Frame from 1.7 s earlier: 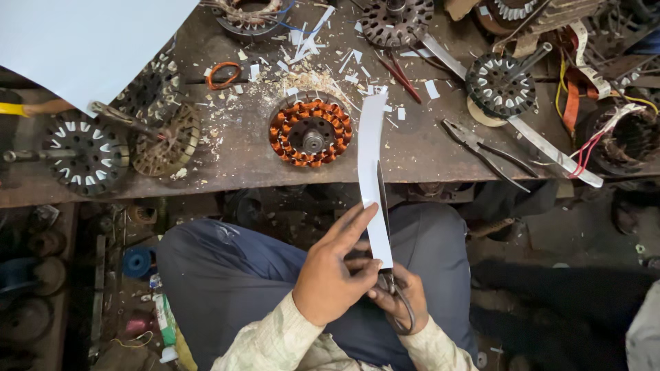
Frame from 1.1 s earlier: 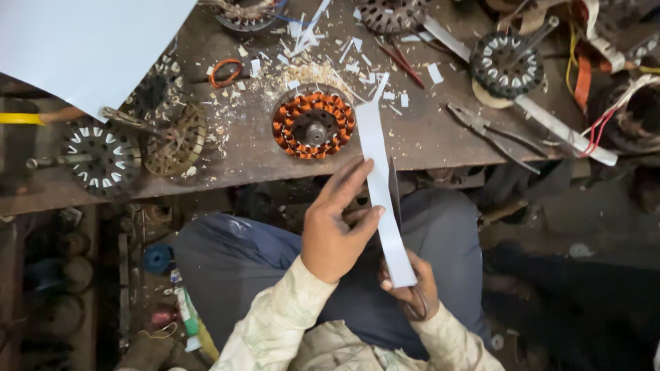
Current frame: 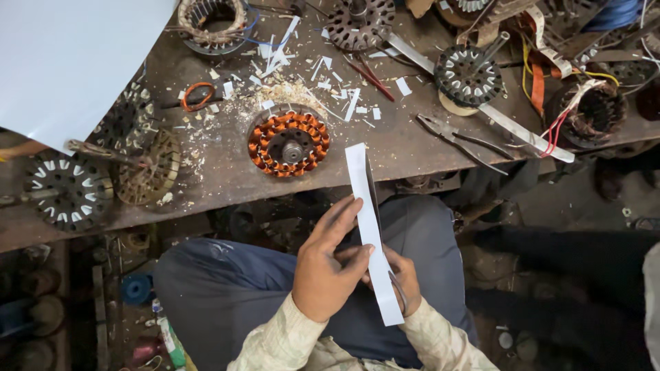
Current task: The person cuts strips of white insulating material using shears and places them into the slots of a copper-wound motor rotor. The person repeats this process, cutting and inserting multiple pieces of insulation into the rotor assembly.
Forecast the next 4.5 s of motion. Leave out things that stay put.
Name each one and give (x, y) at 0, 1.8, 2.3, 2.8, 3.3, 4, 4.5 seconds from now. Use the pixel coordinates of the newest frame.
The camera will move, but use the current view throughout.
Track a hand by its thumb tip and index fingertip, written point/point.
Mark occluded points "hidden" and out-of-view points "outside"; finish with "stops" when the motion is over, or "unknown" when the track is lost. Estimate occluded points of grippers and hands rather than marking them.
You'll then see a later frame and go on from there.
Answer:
large metal shears: (384, 247) hidden hidden hidden (469, 125) (412, 121) (399, 126)
copper-wound motor rotor: (289, 142) (289, 142) (289, 142) (289, 142) (289, 142) (322, 205) (325, 207)
long white insulation strip: (371, 237) hidden hidden (361, 157) (425, 142) (406, 110) (365, 124)

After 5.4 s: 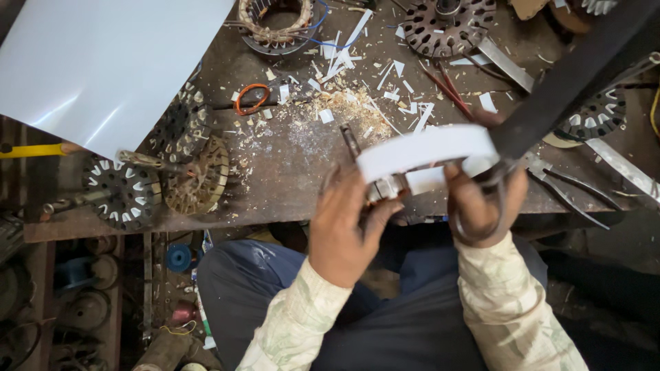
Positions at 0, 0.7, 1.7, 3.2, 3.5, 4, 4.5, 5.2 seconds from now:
large metal shears: (524, 129) (541, 118) (526, 130) (442, 258) (433, 235) (432, 227) (433, 223) (428, 216)
copper-wound motor rotor: (377, 188) (350, 163) (347, 173) stops
long white insulation strip: (454, 142) (541, 92) (545, 87) (579, 142) (512, 178) (551, 130) (518, 135) (486, 153)
left hand: (399, 202)/(380, 164) (323, 172)/(315, 138) (301, 232)/(276, 198) (412, 170)/(406, 155) (420, 162)/(410, 146) (424, 147)/(415, 134) stops
right hand: (453, 170)/(473, 131) (480, 148)/(497, 101) (494, 151)/(482, 118) (450, 301)/(415, 251) (418, 280)/(415, 229) (421, 279)/(414, 227) (421, 271)/(416, 221) (415, 259)/(412, 219)

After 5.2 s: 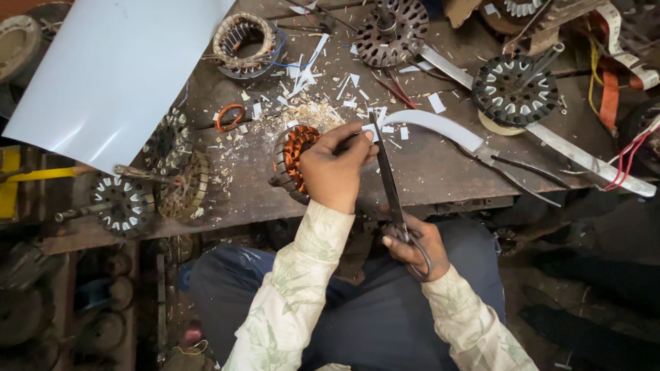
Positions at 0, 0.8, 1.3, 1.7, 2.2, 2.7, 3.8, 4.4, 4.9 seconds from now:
large metal shears: (394, 204) (389, 218) (389, 218) (396, 217) (386, 229) (386, 230) (401, 212) (375, 146) (377, 145)
small white insulation piece: (370, 132) (359, 155) (355, 159) (351, 165) (347, 178) (354, 173) (340, 209) (357, 253) (351, 248)
left hand: (365, 134)/(361, 125) (352, 158)/(351, 149) (349, 162)/(347, 154) (343, 168)/(347, 154) (343, 176)/(336, 165) (346, 180)/(343, 164) (338, 218)/(327, 190) (356, 252)/(355, 245) (349, 251)/(350, 245)
right hand: (385, 243)/(382, 210) (384, 261)/(378, 220) (386, 260)/(377, 221) (388, 260)/(382, 221) (382, 275)/(374, 236) (381, 276)/(373, 231) (385, 248)/(396, 211) (392, 177)/(392, 154) (353, 257)/(353, 246)

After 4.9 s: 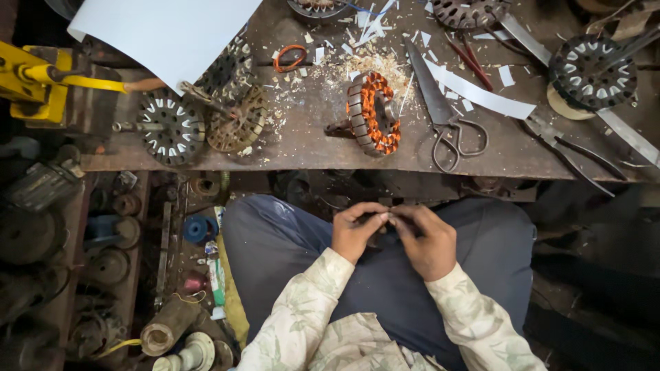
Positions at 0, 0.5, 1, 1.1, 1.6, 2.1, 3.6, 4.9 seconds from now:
copper-wound motor rotor: (372, 113) (372, 113) (372, 113) (372, 113) (372, 113) (372, 113) (372, 113) (389, 133)
small white insulation piece: (390, 212) (390, 211) (393, 219) (392, 220) (391, 217) (404, 223) (397, 221) (406, 202)
left hand: (384, 217)/(385, 211) (383, 214)/(383, 207) (386, 219)/(388, 213) (385, 219)/(390, 215) (382, 216)/(382, 214) (385, 218)/(382, 205) (386, 218)/(390, 211) (391, 151)/(382, 103)
right hand: (395, 220)/(397, 209) (399, 218)/(399, 208) (401, 228)/(403, 219) (399, 230)/(398, 220) (398, 225)/(396, 218) (407, 225)/(406, 216) (405, 225)/(407, 217) (415, 207)/(416, 197)

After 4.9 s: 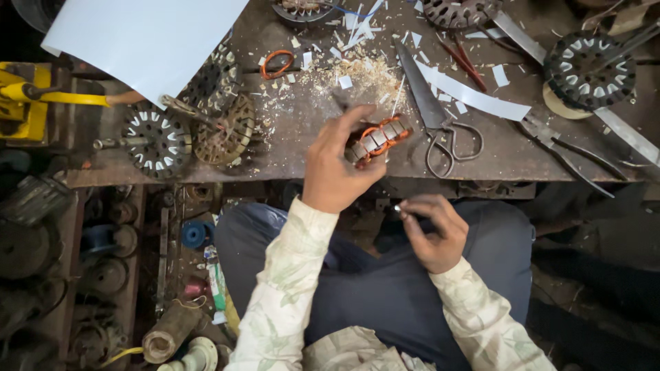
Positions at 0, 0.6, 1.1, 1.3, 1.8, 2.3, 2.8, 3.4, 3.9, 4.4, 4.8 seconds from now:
small white insulation piece: (398, 208) (391, 145) (391, 145) (386, 145) (402, 152) (387, 149) (389, 153) (388, 148) (388, 147) (387, 149) (384, 152)
left hand: (380, 157)/(369, 107) (376, 149)/(378, 109) (374, 150)/(373, 144) (372, 149)/(369, 142) (360, 153)/(367, 142) (366, 161)/(374, 145) (365, 163)/(375, 151) (374, 163)/(377, 149) (385, 163)/(380, 150) (388, 161)/(374, 149) (387, 158)/(369, 149)
right hand: (407, 212)/(408, 203) (400, 151)/(403, 135) (400, 152)/(404, 139) (396, 152)/(401, 139) (407, 157)/(416, 153) (392, 159)/(392, 151) (392, 161)/(395, 153) (397, 163)/(394, 149) (397, 156)/(393, 142) (397, 151)/(404, 128) (390, 158)/(398, 137)

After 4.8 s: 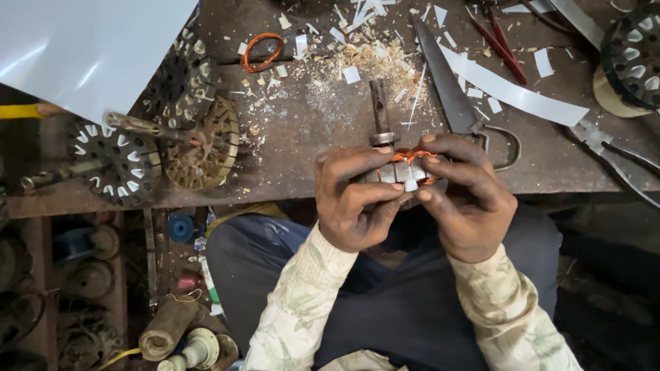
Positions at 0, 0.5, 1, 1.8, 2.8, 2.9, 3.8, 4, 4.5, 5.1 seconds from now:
large metal shears: (460, 113) (460, 113) (460, 113) (460, 113) (460, 113) (460, 113) (460, 113) (473, 113) (568, 161) (548, 163)
copper-wound motor rotor: (397, 172) (397, 184) (403, 189) (393, 194) (392, 191) (393, 190) (381, 118) (379, 118) (367, 122) (367, 122)
small white insulation piece: (410, 184) (416, 199) hidden hidden hidden hidden hidden hidden hidden hidden
left hand: (414, 193)/(393, 185) (424, 207)/(396, 204) (427, 220)/(405, 213) (390, 230)/(384, 202) (395, 224)/(393, 192) (394, 224)/(395, 194) (378, 110)/(373, 76) (372, 103)/(371, 71) (433, 187)/(423, 168) (479, 104)/(481, 89)
right hand: (417, 191)/(428, 163) (421, 197)/(436, 184) (431, 222)/(446, 203) (404, 220)/(414, 200) (406, 209)/(414, 196) (407, 210)/(415, 197) (470, 159)/(493, 126) (470, 164)/(495, 120) (560, 213)/(522, 186) (540, 214)/(501, 154)

